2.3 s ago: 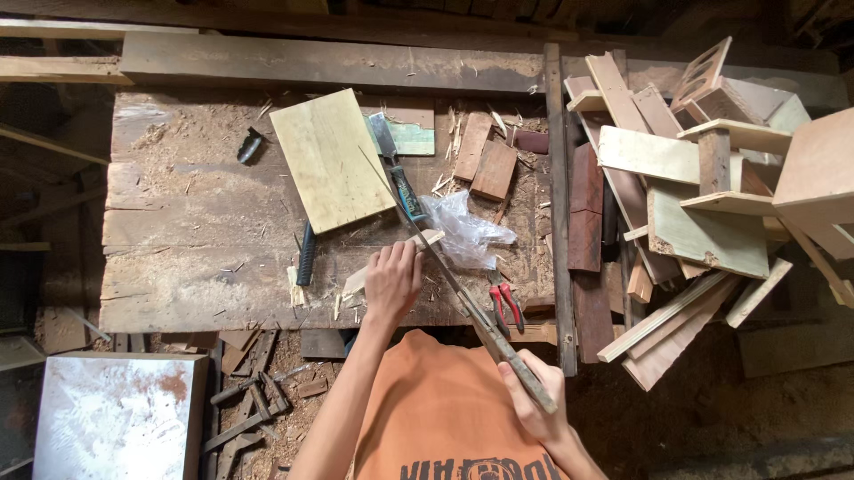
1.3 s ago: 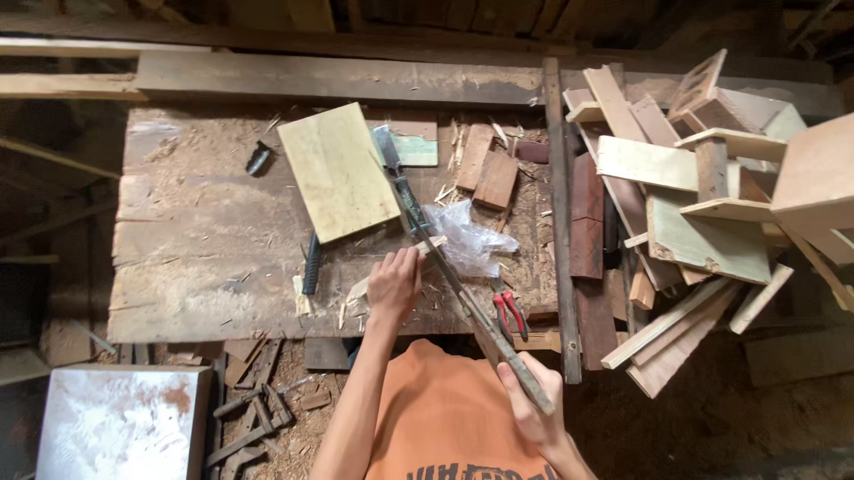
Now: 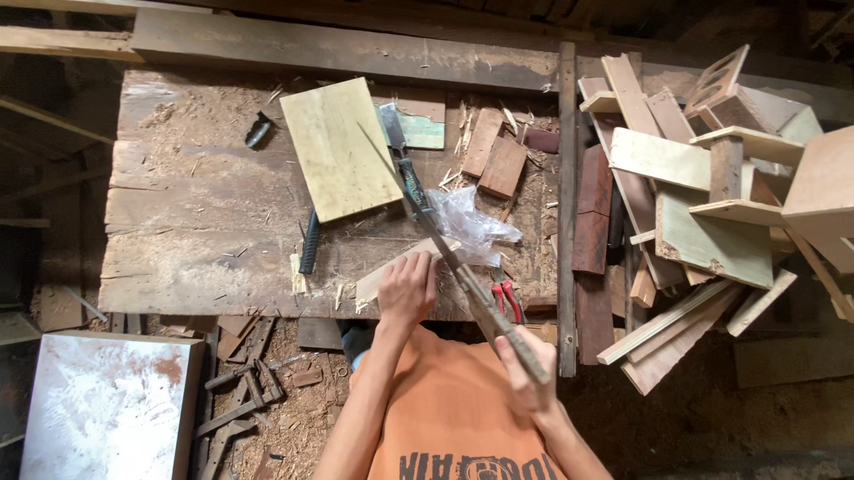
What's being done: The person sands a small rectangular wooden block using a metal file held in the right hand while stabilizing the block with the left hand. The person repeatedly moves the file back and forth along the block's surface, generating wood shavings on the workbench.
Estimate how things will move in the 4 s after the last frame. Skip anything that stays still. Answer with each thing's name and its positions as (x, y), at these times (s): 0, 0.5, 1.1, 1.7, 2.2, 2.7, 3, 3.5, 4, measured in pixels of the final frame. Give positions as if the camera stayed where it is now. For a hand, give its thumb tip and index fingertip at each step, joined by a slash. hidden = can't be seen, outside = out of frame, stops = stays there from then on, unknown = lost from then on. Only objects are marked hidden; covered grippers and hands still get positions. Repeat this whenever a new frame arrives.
hand saw with wooden handle: (459, 271) (465, 279) (457, 269) (466, 289) (472, 288) (465, 271) (464, 278) (471, 284) (477, 288)

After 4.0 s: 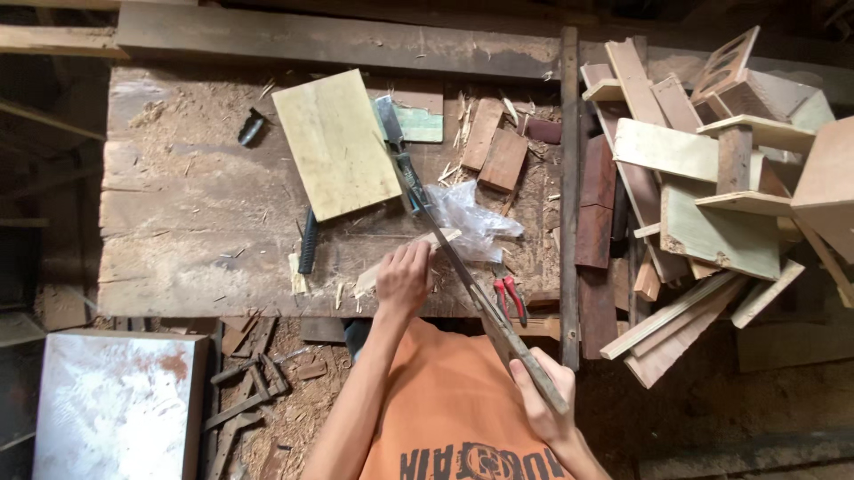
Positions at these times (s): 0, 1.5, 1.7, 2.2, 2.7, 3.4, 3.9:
hand saw with wooden handle: (471, 287) (464, 279) (470, 288) (470, 275) (470, 278) (468, 278) (457, 262)
right hand: (506, 345)/(507, 359) (522, 356)/(524, 369) (525, 366)/(526, 381) (514, 340)/(514, 357) (514, 340)/(517, 358) (516, 352)/(517, 368) (504, 341)/(507, 357)

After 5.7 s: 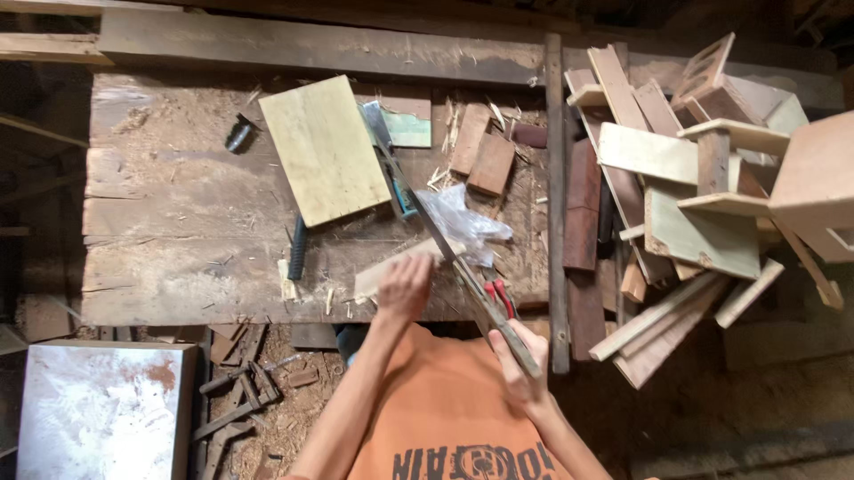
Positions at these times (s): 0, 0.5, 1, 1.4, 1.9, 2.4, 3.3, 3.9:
hand saw with wooden handle: (447, 252) (457, 261) (454, 253) (463, 271) (464, 275) (453, 255) (466, 273) (464, 270)
left hand: (433, 264)/(430, 257) (427, 250)/(423, 247) (440, 264)/(431, 254) (426, 245)/(422, 239) (422, 241)/(417, 240) (435, 266)/(428, 260) (426, 247)/(423, 241) (427, 250)/(421, 247)
right hand: (505, 344)/(511, 359) (508, 348)/(510, 360) (502, 332)/(504, 349) (507, 345)/(509, 360) (522, 360)/(526, 378) (505, 335)/(509, 351) (518, 353)/(516, 366) (516, 353)/(511, 354)

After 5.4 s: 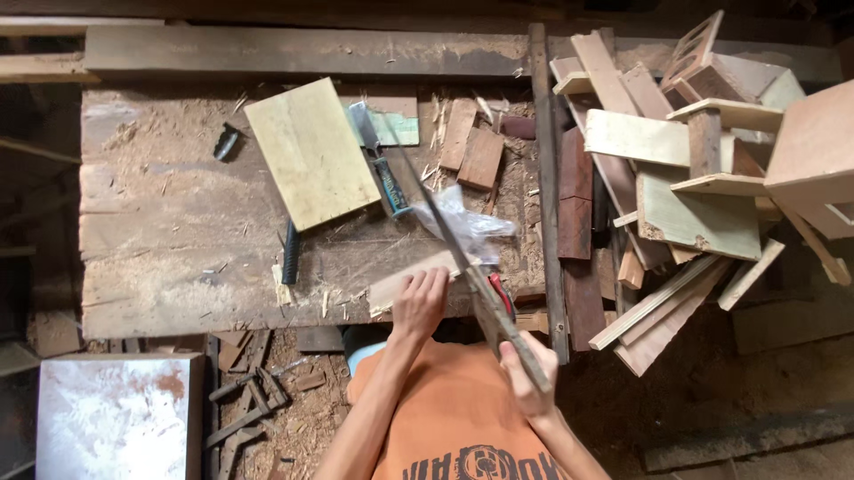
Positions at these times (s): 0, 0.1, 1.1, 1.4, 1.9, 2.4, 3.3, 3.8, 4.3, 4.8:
hand saw with wooden handle: (463, 263) (464, 252) (462, 251) (471, 271) (477, 280) (475, 277) (483, 294) (463, 283) (470, 297) (459, 284)
small thin rectangular wooden block: (416, 281) (413, 273) (420, 275) (422, 286) (423, 281) (421, 276) (414, 265) (395, 254) (386, 253) (391, 259)
left hand: (445, 277)/(440, 272) (442, 269)/(437, 262) (448, 268)/(440, 265) (448, 277)/(445, 276) (448, 274)/(443, 268) (449, 266)/(439, 262) (438, 255)/(431, 255) (416, 240)/(411, 233) (408, 244)/(401, 242) (414, 241)/(407, 242)
right hand: (506, 344)/(501, 357) (509, 338)/(515, 358) (517, 340)/(520, 360) (513, 346)/(512, 360) (522, 358)/(525, 372) (516, 355)/(519, 370) (533, 376)/(533, 390) (515, 360)/(522, 374) (522, 369)/(528, 382) (507, 355)/(509, 367)

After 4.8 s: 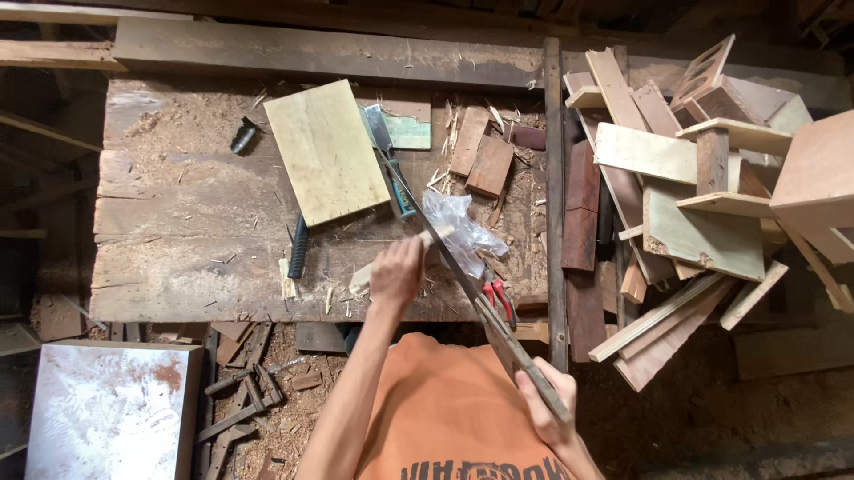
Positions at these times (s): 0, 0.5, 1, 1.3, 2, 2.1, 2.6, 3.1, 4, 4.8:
hand saw with wooden handle: (467, 287) (454, 269) (449, 263) (457, 271) (466, 289) (466, 285) (456, 272) (451, 269) (447, 260) (454, 265)
right hand: (512, 359)/(513, 372) (511, 358)/(518, 374) (512, 354)/(515, 369) (507, 350)/(505, 354) (513, 359)/(519, 375) (511, 359)/(512, 371) (511, 353)/(512, 363) (514, 359)/(518, 376) (500, 349)/(502, 364) (509, 351)/(513, 366)

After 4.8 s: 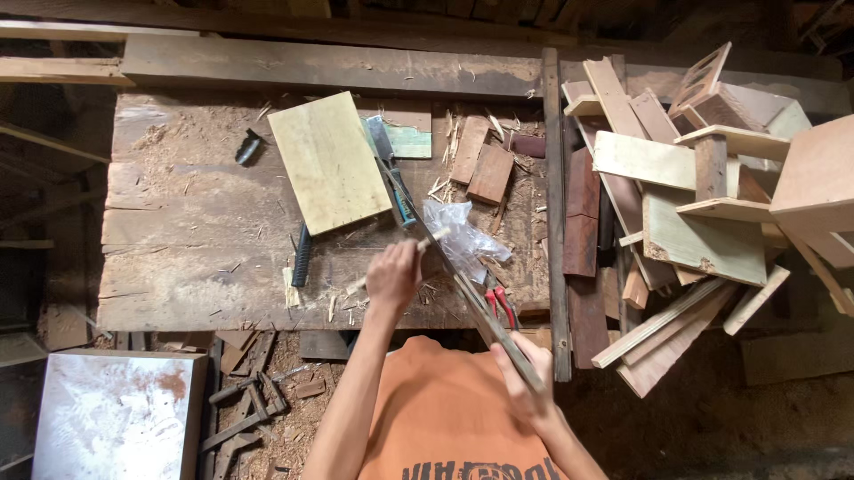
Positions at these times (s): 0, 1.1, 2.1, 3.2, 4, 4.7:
hand saw with wooden handle: (451, 271) (460, 288) (477, 281) (433, 244) (438, 249) (437, 249)
right hand: (506, 356)/(511, 370) (511, 354)/(511, 368) (520, 352)/(523, 371) (487, 327)/(489, 343) stops

